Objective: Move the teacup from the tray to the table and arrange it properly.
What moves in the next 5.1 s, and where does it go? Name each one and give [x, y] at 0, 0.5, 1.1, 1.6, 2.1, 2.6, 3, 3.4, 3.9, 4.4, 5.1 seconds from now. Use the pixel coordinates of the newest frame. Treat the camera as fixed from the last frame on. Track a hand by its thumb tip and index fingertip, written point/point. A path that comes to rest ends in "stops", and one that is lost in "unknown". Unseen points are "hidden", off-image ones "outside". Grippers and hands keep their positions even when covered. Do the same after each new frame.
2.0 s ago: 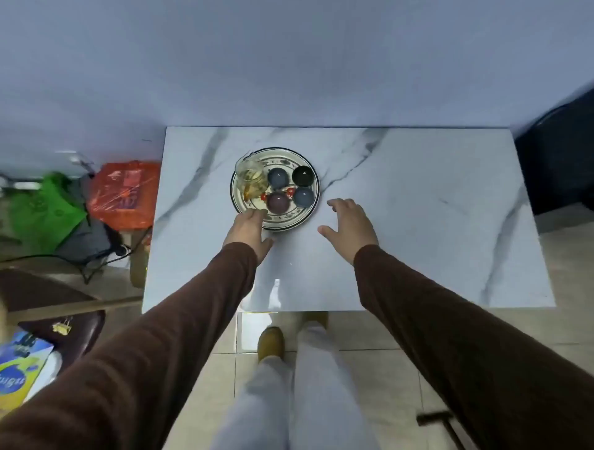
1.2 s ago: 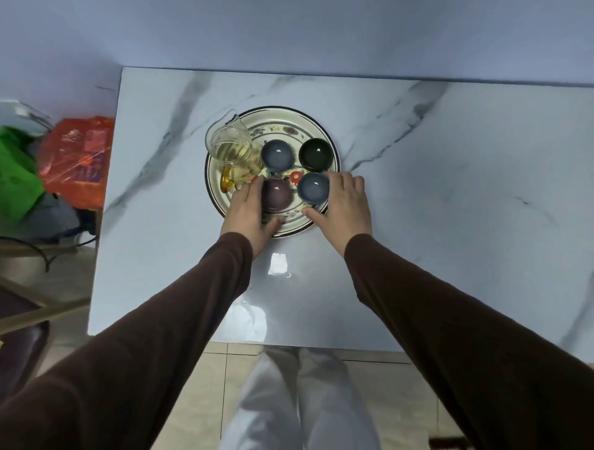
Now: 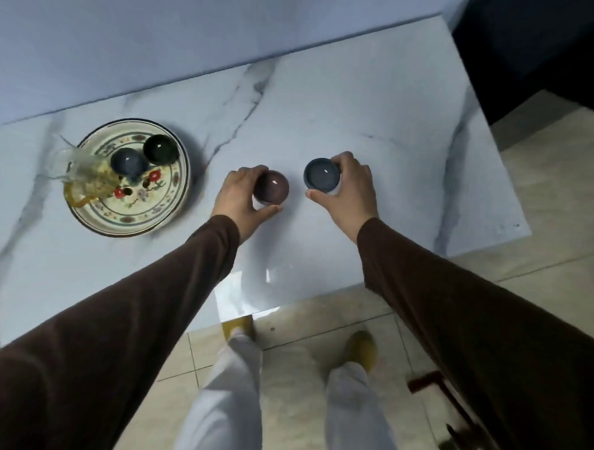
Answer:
mauve-brown teacup: [271, 187] [368, 176] [388, 139] [379, 137] stops
blue-grey teacup: [322, 175] [423, 165] [439, 128] [418, 124] stops
blue-grey teacup: [128, 163] [128, 163] [128, 163] [128, 163] [128, 163] [128, 163] [128, 163] [128, 163] [128, 163] [128, 163] [140, 162]
left hand: [280, 208]/[266, 175] [378, 194]/[363, 165] [396, 155]/[382, 128] [387, 153]/[374, 125] [386, 155]/[370, 121] [359, 184]/[343, 159] [266, 221]/[248, 193] [188, 219]/[166, 193] [146, 200]/[126, 175] [136, 189]/[118, 159] [133, 181]/[120, 151]
right hand: [306, 192]/[329, 169] [406, 179]/[430, 161] [430, 142]/[442, 121] [412, 137]/[423, 115] [415, 140]/[427, 109] [405, 164]/[401, 143] [305, 204]/[302, 183] [219, 199]/[221, 177] [166, 174]/[172, 142] [158, 168]/[162, 131] [157, 173]/[165, 140]

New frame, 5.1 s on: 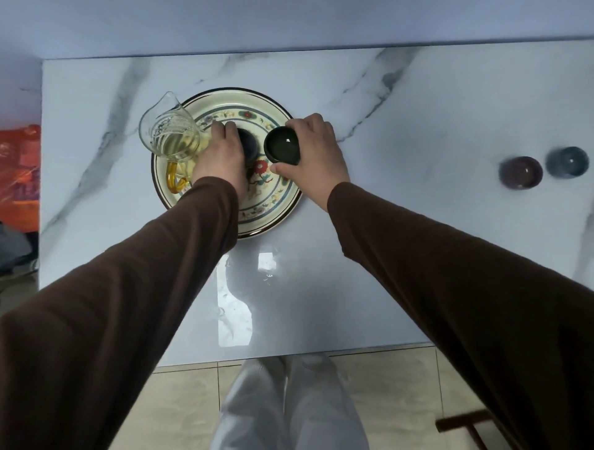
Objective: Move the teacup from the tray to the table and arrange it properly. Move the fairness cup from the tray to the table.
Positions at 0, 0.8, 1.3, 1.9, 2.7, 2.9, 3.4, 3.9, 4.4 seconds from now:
blue-grey teacup: [245, 147] [417, 209] [521, 230] [543, 219] [531, 219] stops
dark green teacup: [283, 147] [489, 231] [587, 241] outside [571, 206] stops
left hand: [233, 168]/[226, 128] [417, 235]/[420, 182] [528, 257]/[520, 215] [548, 241]/[540, 209] [534, 239]/[529, 202] [541, 243]/[536, 197] [516, 271]/[501, 241] [371, 290]/[353, 264] [210, 277]/[199, 254]
right hand: [271, 166]/[288, 127] [472, 250]/[502, 215] [571, 259]/outside [593, 223]/outside [562, 226]/[577, 194] [578, 227]/[593, 190] [590, 243]/[588, 218] [433, 265]/[430, 241] [265, 253]/[272, 232]

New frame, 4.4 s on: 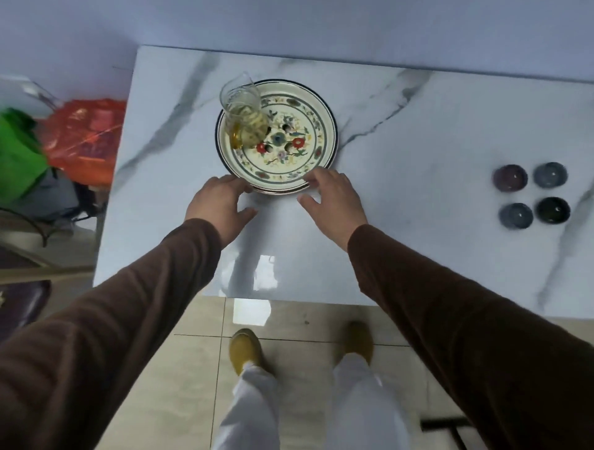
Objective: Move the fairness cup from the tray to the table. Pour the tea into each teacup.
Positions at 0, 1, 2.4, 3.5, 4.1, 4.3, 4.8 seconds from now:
glass fairness cup with yellow handle: [243, 115] [248, 114] [520, 261] outside [573, 168] [569, 165] [559, 161]
left hand: [255, 208]/[248, 192] [211, 143]/[211, 129] [474, 270]/[473, 246] [555, 206]/[548, 188] [526, 196]/[512, 169] [519, 192]/[507, 163] [516, 191]/[511, 164]
right hand: [300, 194]/[306, 182] [232, 133]/[225, 134] [568, 303]/[548, 312] outside outside outside outside

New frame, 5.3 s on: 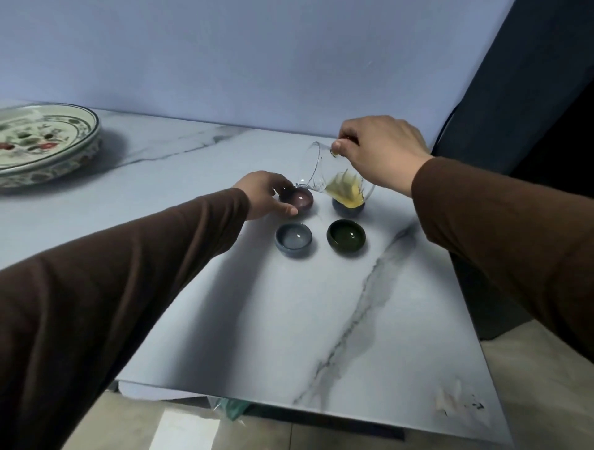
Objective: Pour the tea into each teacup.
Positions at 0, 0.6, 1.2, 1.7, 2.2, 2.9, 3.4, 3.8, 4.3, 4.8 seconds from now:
glass fairness cup with yellow handle: [335, 176] [339, 172] [332, 169] [330, 163] [330, 163] [342, 174] [345, 194] [338, 206] [331, 205] [326, 198]
left hand: [296, 212]/[293, 190] [297, 212]/[291, 190] [297, 211]/[292, 189] [297, 211]/[291, 188] [297, 211]/[292, 188] [297, 211]/[291, 184] [294, 235]/[292, 210] [299, 251]/[296, 221] [297, 250]/[296, 222] [297, 249]/[293, 226]
right hand: [335, 136]/[342, 144] [333, 134]/[340, 143] [323, 131]/[332, 139] [318, 124]/[330, 133] [319, 124]/[331, 131] [348, 134]/[353, 146] [351, 152]/[353, 163] [334, 167]/[343, 173] [324, 168]/[334, 171] [316, 158]/[328, 162]

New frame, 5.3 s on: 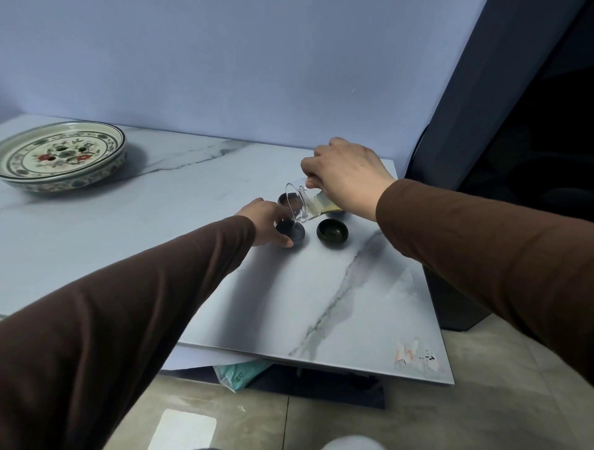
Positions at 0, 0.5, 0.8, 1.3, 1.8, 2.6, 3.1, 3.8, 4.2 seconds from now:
glass fairness cup with yellow handle: [314, 199] [314, 199] [333, 205] [376, 182] [373, 179] [357, 173] [355, 171] [360, 172] [377, 189]
left hand: [293, 242]/[291, 223] [293, 242]/[291, 223] [292, 242]/[289, 222] [323, 205]/[322, 180] [336, 210]/[333, 190] [336, 210]/[332, 198] [336, 210]/[332, 197] [336, 210]/[332, 195] [332, 206]/[330, 186]
right hand: [304, 170]/[313, 172] [305, 170]/[313, 172] [334, 176]/[341, 185] [385, 152]/[387, 162] [374, 151]/[379, 156] [357, 150]/[361, 149] [356, 147]/[360, 145] [362, 147]/[367, 149] [390, 162]/[389, 172]

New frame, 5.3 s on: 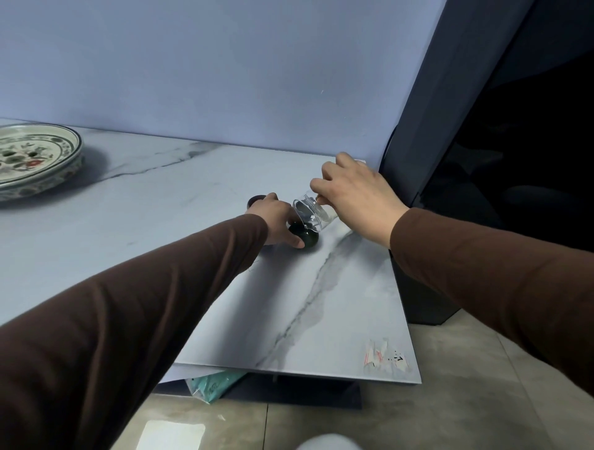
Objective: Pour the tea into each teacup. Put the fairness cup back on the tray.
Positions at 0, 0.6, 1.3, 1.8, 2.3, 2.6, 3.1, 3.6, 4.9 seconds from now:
glass fairness cup with yellow handle: [316, 210] [313, 207] [313, 207] [315, 209] [347, 217] [340, 207] [282, 190] [237, 177] outside
left hand: [304, 244]/[298, 228] [306, 244]/[301, 226] [306, 245]/[297, 226] [306, 245]/[302, 225] [305, 244]/[302, 223] [297, 234]/[296, 208] [241, 219]/[239, 205] [205, 201]/[205, 196] outside
right hand: [321, 190]/[325, 189] [332, 190]/[325, 198] [337, 186]/[325, 200] [339, 185]/[326, 199] [360, 191]/[362, 203] [365, 181]/[359, 196] [319, 162]/[311, 180] [266, 159]/[261, 172] [7, 76]/outside

